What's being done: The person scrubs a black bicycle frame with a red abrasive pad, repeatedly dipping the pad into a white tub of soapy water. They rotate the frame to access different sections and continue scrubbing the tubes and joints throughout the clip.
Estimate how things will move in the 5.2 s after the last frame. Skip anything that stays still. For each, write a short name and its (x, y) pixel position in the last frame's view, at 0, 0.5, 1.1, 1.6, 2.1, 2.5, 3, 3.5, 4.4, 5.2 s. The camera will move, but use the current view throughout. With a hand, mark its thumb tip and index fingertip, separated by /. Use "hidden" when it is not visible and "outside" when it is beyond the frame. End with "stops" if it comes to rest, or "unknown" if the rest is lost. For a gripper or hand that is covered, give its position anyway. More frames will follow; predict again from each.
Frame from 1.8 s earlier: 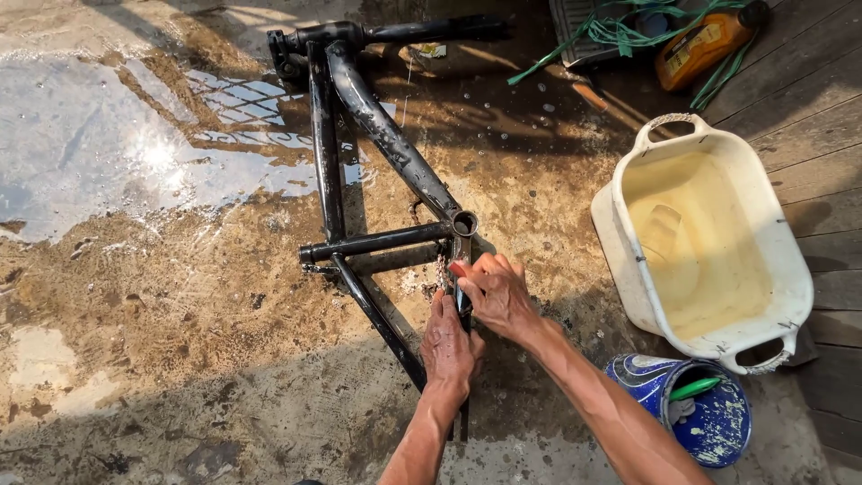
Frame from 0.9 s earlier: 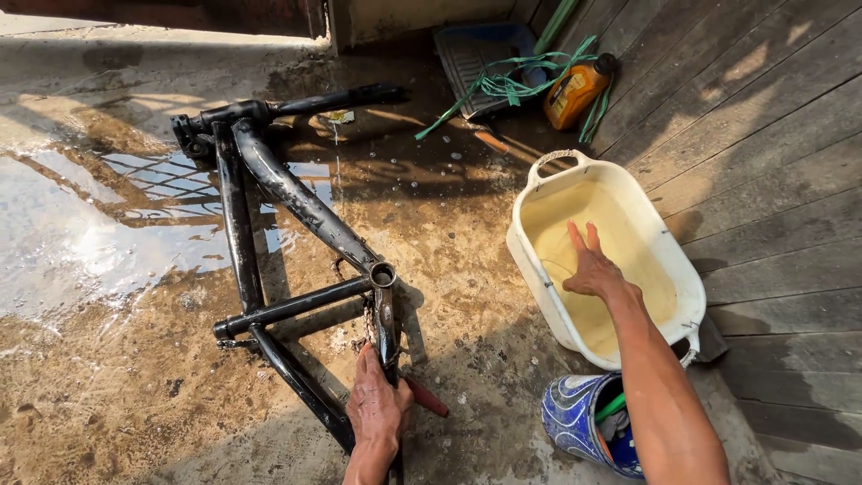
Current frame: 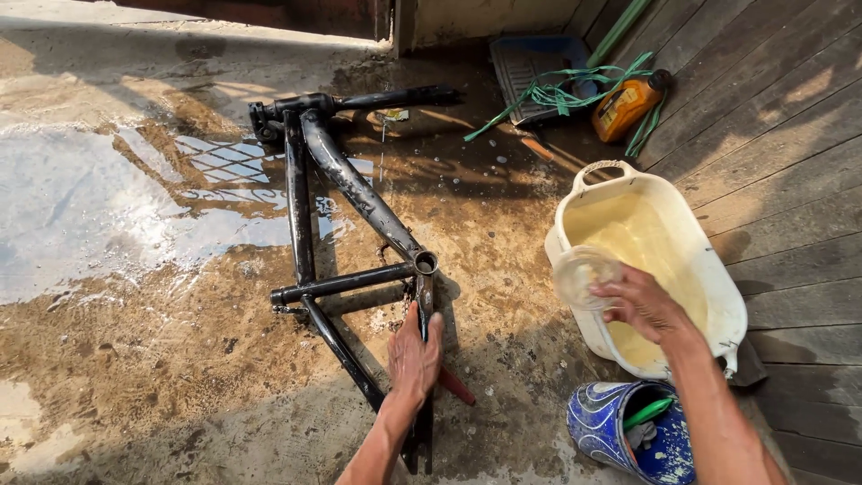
black bicycle frame: (353, 282) (351, 275) (349, 273) (349, 270) (353, 270) (354, 276) (422, 210) (449, 242) stops
red abrasive pad: (457, 387) (457, 387) (457, 387) (459, 361) (421, 376) (422, 399) (423, 403) (479, 354) (494, 266) (460, 257)
clear plastic cup: (587, 278) (482, 265) (647, 312) (667, 295) stops
left hand: (439, 312)/(409, 296) (426, 285)/(412, 271) (420, 273)/(423, 275) (292, 285)/(263, 299) (304, 265)/(312, 283) (308, 267)/(293, 276) (423, 270)/(420, 258) (450, 330)/(418, 284) (451, 342)/(418, 293) (415, 260)/(413, 262)
right hand: (593, 289)/(589, 271) (492, 276)/(514, 251) (630, 292)/(665, 265) (460, 355)/(460, 356) (403, 378)/(422, 367) (409, 399)/(418, 392) (401, 387)/(400, 397) (465, 354)/(467, 353) (490, 271)/(480, 262) (442, 267)/(446, 258)

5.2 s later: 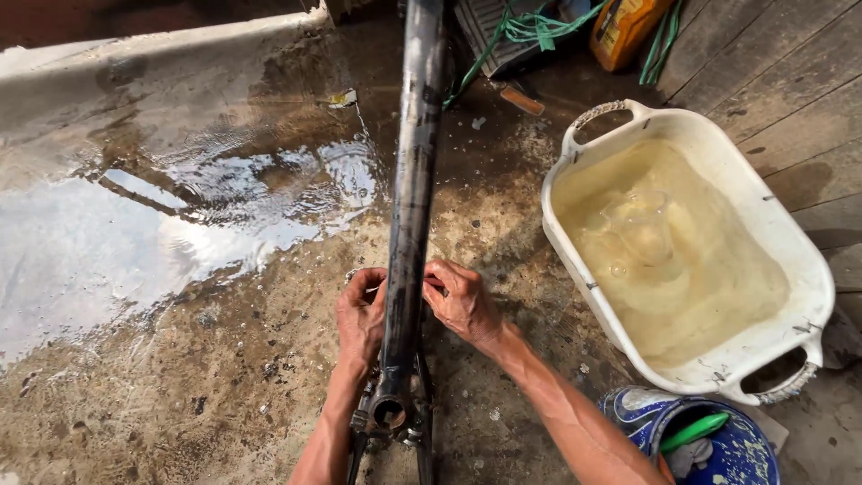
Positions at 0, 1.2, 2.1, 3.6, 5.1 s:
red abrasive pad: (431, 280) (426, 268) (424, 283) (425, 270) (435, 192)
left hand: (391, 283)/(391, 284) (375, 281)/(374, 275) (378, 274)/(379, 278) (370, 256)/(374, 267) (370, 189)/(374, 195)
right hand: (422, 287)/(424, 276) (421, 281)/(427, 280) (415, 273)/(423, 284) (419, 265)/(425, 278) (429, 196)/(437, 215)

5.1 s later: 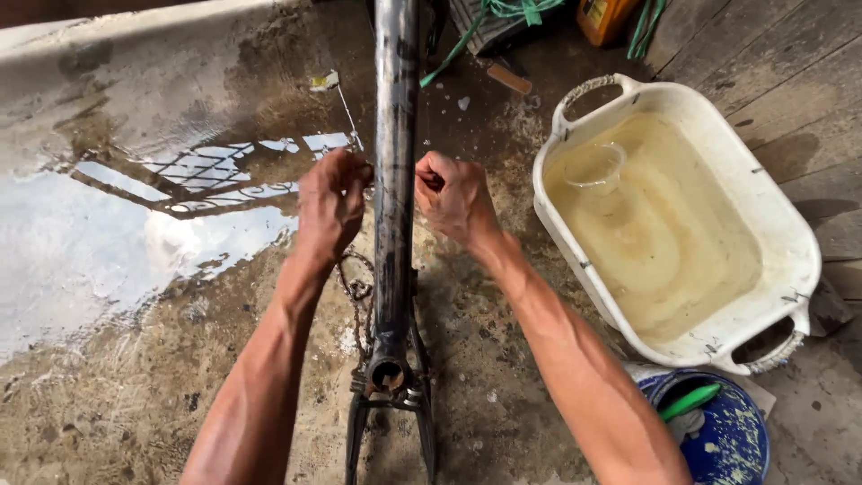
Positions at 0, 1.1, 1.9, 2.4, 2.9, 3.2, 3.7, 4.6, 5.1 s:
black bicycle frame: (393, 249) (393, 249) (393, 249) (393, 249) (393, 249) (390, 243) (408, 276) (393, 308) (389, 313)
red abrasive pad: (423, 175) (424, 242) (420, 175) (410, 226) (399, 267) (399, 296) (404, 296) (412, 296) (412, 299)
left hand: (356, 174)/(361, 181) (364, 230)/(373, 236) (357, 173)/(363, 180) (348, 222)/(355, 227) (361, 257)/(364, 259) (354, 283)/(361, 304) (341, 323)/(365, 331) (349, 325)/(352, 316) (347, 319)/(357, 327)
right hand: (418, 179)/(427, 199) (408, 233)/(421, 250) (415, 173)/(425, 196) (405, 225)/(416, 237) (405, 265)/(406, 280) (404, 289)/(413, 309) (376, 326)/(387, 265) (403, 325)/(403, 276) (409, 319)/(401, 284)

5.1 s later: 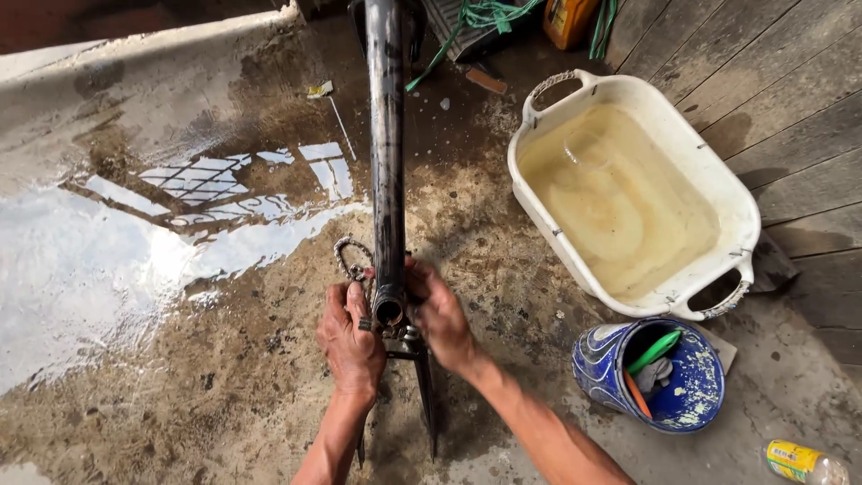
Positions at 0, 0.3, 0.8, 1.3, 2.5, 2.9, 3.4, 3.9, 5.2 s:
black bicycle frame: (388, 229) (371, 233) (370, 210) (390, 200) (364, 217) (384, 214) (394, 221) (396, 218) (381, 234)
red abrasive pad: (408, 269) (371, 264) (383, 261) (409, 264) (390, 278) hidden hidden hidden hidden
left hand: (351, 287)/(360, 298) (350, 285)/(355, 277) (383, 297)/(398, 297) (396, 292)/(413, 302) (379, 312)/(398, 316) (354, 314)/(377, 317) (347, 324)/(354, 330) (348, 324)/(350, 320) (361, 320)/(371, 320)
right hand: (406, 286)/(397, 258) (385, 293)/(381, 254) (405, 274)/(398, 243) (430, 280)/(422, 245) (436, 314)/(426, 264) (421, 301)/(401, 274) (401, 313)/(397, 269) (412, 288)/(406, 255) (438, 311)/(416, 296)

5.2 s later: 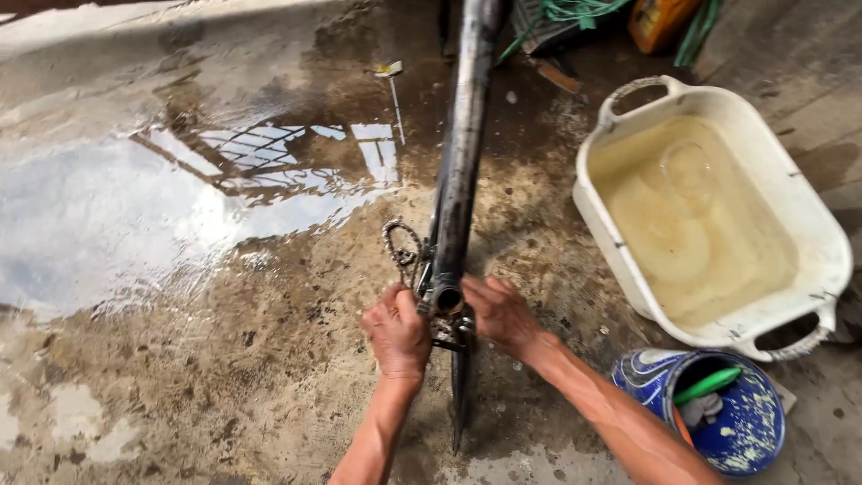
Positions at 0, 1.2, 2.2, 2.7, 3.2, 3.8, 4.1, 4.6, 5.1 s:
black bicycle frame: (454, 222) (452, 196) (452, 185) (440, 183) (434, 184) (423, 194) (424, 202) (429, 211) (428, 217)
red abrasive pad: hidden (508, 314) (508, 314) (508, 314) (508, 314) (488, 303) (477, 304) (458, 307) (438, 311)
clear plastic cup: (687, 172) (685, 164) (522, 258) (516, 281) (728, 238) (678, 251) stops
left hand: (402, 303)/(412, 305) (402, 299)/(410, 303) (418, 242)/(444, 244) (421, 234)/(433, 249) (406, 267)/(408, 248) (387, 297)/(402, 261) (387, 294)/(404, 266) (392, 288)/(408, 285) (402, 285)/(414, 307)
right hand: (476, 307)/(456, 288) (658, 190)/(661, 172) (549, 275)/(551, 269) (571, 258)/(527, 235) (704, 241)/(702, 249) (501, 309)/(497, 307) (476, 286)/(454, 271) (463, 280)/(429, 270) (458, 326)/(441, 314)

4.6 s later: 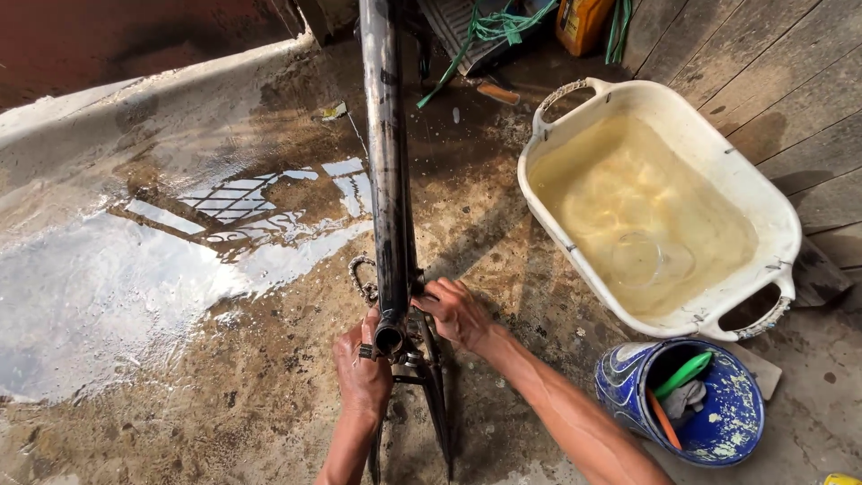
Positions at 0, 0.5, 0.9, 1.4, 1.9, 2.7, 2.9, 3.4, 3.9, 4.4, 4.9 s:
red abrasive pad: (435, 333) (414, 340) (420, 338) hidden hidden hidden hidden hidden hidden (449, 402) (446, 382)
left hand: (364, 325)/(382, 319) (372, 321)/(389, 340) (371, 321)/(388, 323) (375, 313)/(390, 305) (364, 317)/(371, 303) (372, 316)/(381, 304) (371, 312)/(388, 316) (367, 309)/(386, 319) (365, 303)/(395, 325) stops
right hand: (439, 304)/(402, 299) (440, 351)/(420, 342) (456, 344)/(423, 340) (455, 353)/(431, 355) (449, 378)/(433, 369) (454, 349)/(420, 346) (465, 382)/(436, 383) (465, 391)/(438, 389) (469, 395)/(437, 398) (465, 401)/(437, 398) (455, 376)/(436, 375)

